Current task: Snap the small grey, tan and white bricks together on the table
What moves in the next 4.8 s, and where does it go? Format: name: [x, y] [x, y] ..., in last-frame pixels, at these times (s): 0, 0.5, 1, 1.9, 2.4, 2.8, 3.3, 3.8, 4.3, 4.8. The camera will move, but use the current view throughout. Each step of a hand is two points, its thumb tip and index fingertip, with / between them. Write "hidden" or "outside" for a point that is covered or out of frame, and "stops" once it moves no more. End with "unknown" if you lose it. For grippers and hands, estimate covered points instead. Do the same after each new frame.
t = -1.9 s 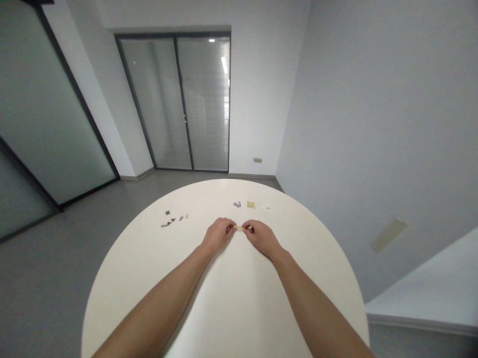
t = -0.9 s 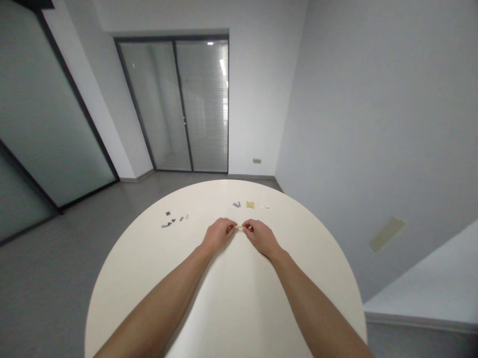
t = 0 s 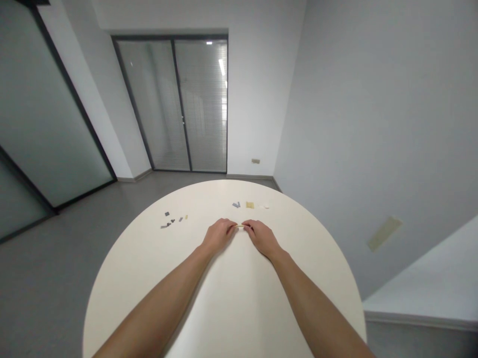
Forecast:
small tan brick: [240, 226] [239, 225] [240, 224] [239, 222] [241, 220] [255, 208] stops
left hand: [236, 227]/[238, 228] [235, 226]/[237, 228] [236, 227]/[238, 226] [235, 226]/[236, 223] [233, 225]/[234, 221] [233, 229]/[235, 224] [233, 229]/[235, 222] [233, 230]/[235, 223] [233, 230]/[235, 224] [209, 222]/[198, 215]
right hand: [247, 227]/[242, 225] [246, 228]/[242, 224] [246, 226]/[243, 224] [246, 225]/[243, 224] [248, 222]/[245, 221] [258, 209]/[258, 209] [257, 205]/[257, 206] [254, 207]/[254, 207] [253, 208]/[254, 208] [252, 212]/[253, 209]

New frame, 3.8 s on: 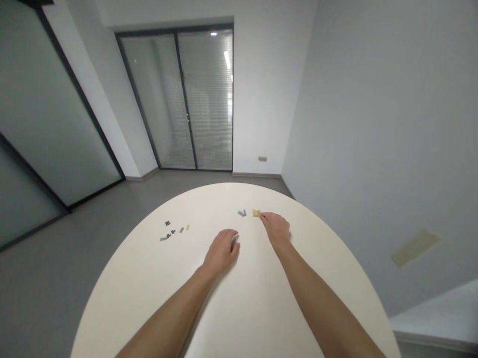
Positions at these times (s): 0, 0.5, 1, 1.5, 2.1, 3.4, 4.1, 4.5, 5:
small light grey brick: [181, 230] [181, 230] hidden hidden [249, 241] stops
left hand: [237, 244]/[240, 235] [237, 244]/[239, 237] [212, 233]/[200, 224] [222, 231]/[207, 220] [245, 248]/[250, 226] [241, 240]/[243, 239] stops
right hand: [261, 216]/[261, 215] [260, 217]/[261, 217] [259, 222]/[260, 218] [261, 227]/[261, 228] [254, 239]/[252, 237] [249, 237]/[247, 236] stops

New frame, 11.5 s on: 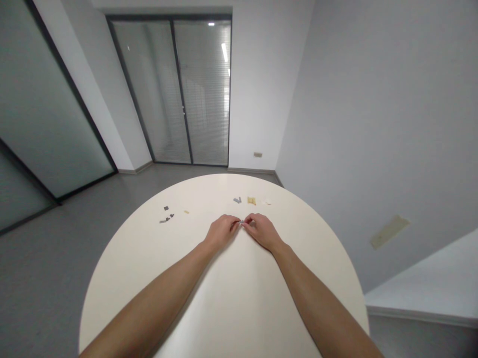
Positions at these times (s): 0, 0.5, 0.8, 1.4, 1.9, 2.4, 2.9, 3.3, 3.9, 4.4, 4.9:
right hand: [244, 224]/[246, 225] [244, 225]/[244, 222] [244, 224]/[244, 222] [244, 224]/[245, 223] [244, 223]/[245, 223] [244, 224]/[244, 223] [244, 223]/[245, 224] [244, 224]/[246, 225] [243, 224]/[245, 225] [242, 224]/[242, 222] [245, 215]/[243, 213]

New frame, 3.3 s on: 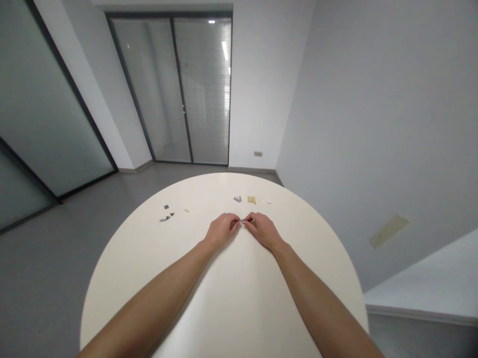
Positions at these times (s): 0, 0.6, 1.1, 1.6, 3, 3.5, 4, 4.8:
small light grey brick: [243, 221] [242, 221] [239, 220] [241, 211] [239, 199] stops
dark grey square plate: [167, 207] [167, 207] [167, 207] [167, 207] [167, 207] [167, 207] [167, 207] [236, 223]
left hand: [239, 223]/[240, 223] [240, 223]/[240, 224] [238, 222]/[238, 223] [235, 223]/[238, 222] [235, 224]/[238, 222] [235, 223]/[237, 221] [196, 209]/[187, 202] [234, 225]/[242, 216]
right hand: [244, 223]/[246, 224] [243, 223]/[245, 224] [242, 223]/[242, 221] [245, 214]/[243, 212] [244, 203]/[242, 200] [248, 221]/[245, 217] stops

